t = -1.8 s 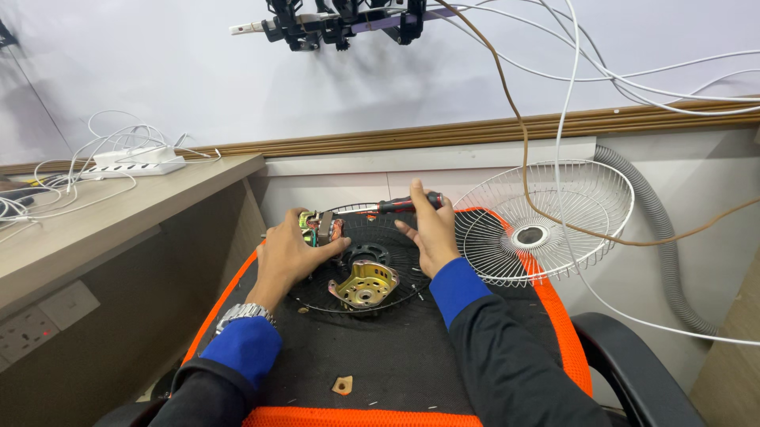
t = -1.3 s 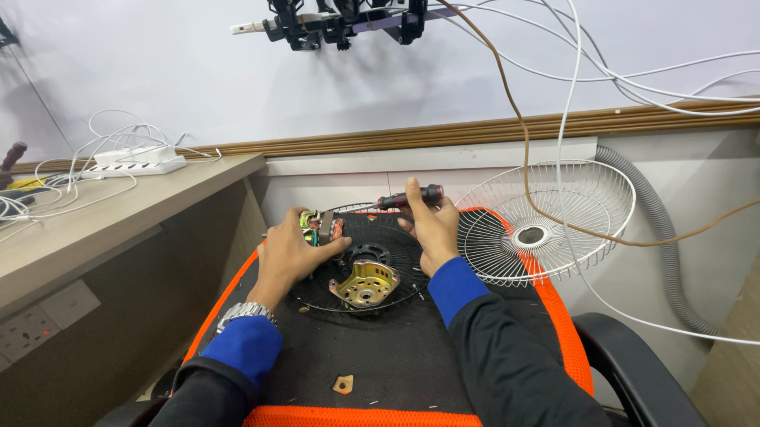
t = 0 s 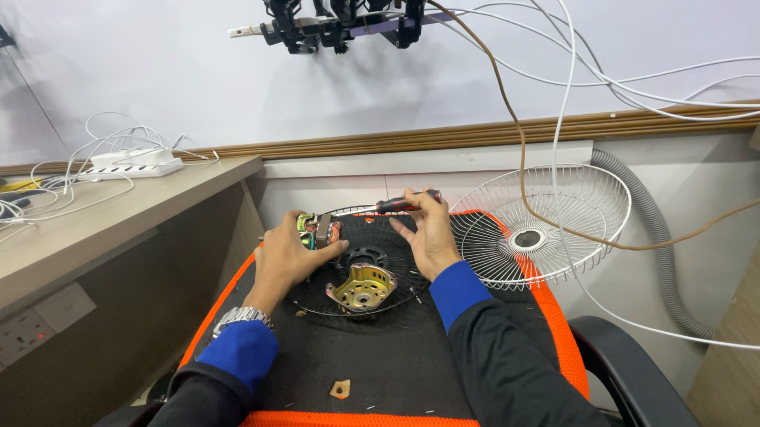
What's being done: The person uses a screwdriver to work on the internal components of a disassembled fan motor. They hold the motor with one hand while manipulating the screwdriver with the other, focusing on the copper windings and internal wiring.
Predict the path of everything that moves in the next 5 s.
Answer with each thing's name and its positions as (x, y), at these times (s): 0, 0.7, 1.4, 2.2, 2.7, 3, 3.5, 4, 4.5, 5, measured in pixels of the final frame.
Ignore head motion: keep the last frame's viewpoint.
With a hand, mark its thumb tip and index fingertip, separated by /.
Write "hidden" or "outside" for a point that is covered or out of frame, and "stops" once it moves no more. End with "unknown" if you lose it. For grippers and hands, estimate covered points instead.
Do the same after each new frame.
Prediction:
right hand: (413, 195)/(418, 194) (420, 189)/(409, 191) (423, 191)/(414, 189) (406, 192)/(410, 200) (411, 189)/(413, 189) (413, 166)/(414, 174) (417, 186)/(414, 193) (415, 182)/(416, 193) (419, 186)/(416, 188) (411, 186)/(421, 190)

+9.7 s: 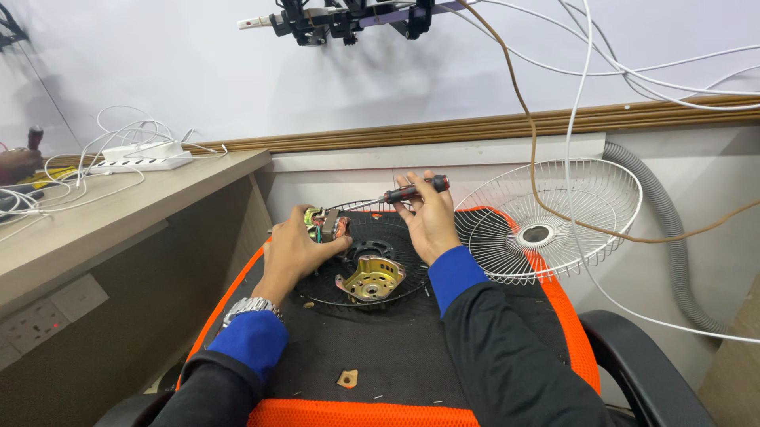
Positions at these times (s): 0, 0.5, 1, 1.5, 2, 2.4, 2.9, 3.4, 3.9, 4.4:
red and black screwdriver: (395, 196) (384, 207) (405, 195) (407, 194) (408, 190) (406, 188) (410, 191) (414, 194) (403, 193) (405, 192)
fan motor with copper windings: (327, 224) (327, 226) (330, 229) (328, 227) (324, 217) (334, 228) (332, 223) (342, 231) (333, 227) (334, 226)
left hand: (348, 243)/(307, 209) (349, 243)/(307, 209) (352, 259)/(310, 206) (345, 253)/(317, 207) (330, 217)/(304, 186) (338, 230)/(318, 196) (351, 247)/(309, 208) (348, 265)/(337, 203) (345, 256)/(315, 201) (345, 256)/(315, 201)
right hand: (417, 181)/(422, 175) (396, 190)/(401, 186) (443, 177)/(437, 182) (444, 179)/(439, 183) (451, 177)/(442, 180) (442, 170)/(442, 171) (442, 176)/(448, 178) (451, 179)/(455, 179) (438, 178)/(438, 180) (441, 177)/(442, 177)

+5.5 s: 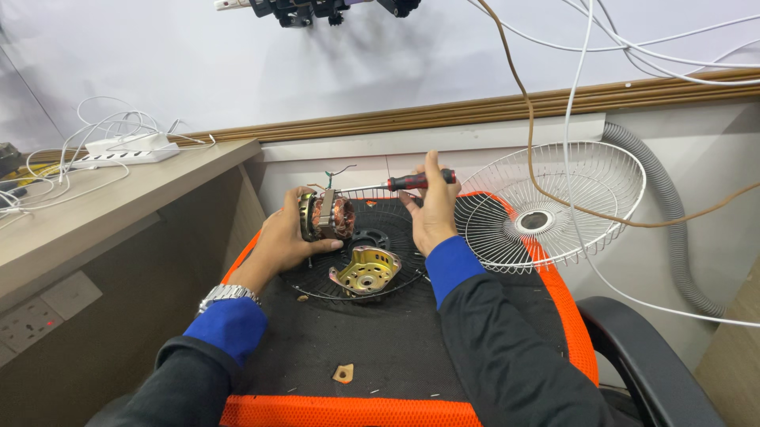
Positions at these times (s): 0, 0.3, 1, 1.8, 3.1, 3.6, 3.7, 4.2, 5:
right hand: (433, 158)/(436, 170) (427, 154)/(428, 161) (436, 155)/(426, 162) (423, 156)/(423, 166) (442, 156)/(422, 153) stops

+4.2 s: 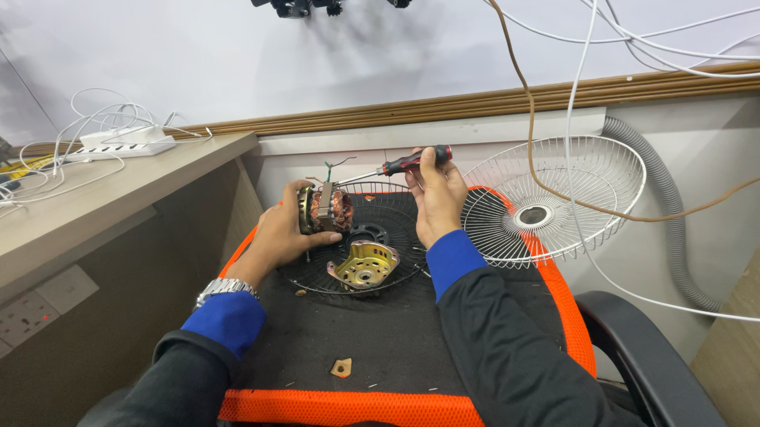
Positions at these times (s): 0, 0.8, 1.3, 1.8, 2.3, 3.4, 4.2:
left hand: (337, 239)/(304, 184) (338, 238)/(306, 184) (337, 237)/(305, 184) (337, 236)/(305, 183) (331, 213)/(309, 183) (331, 209)/(309, 188) (342, 224)/(308, 189)
right hand: (428, 149)/(424, 153) (433, 151)/(428, 148) (422, 151)/(420, 156) (422, 150)/(414, 161) (449, 150)/(436, 154) (428, 155)/(420, 157) (432, 154)/(423, 156)

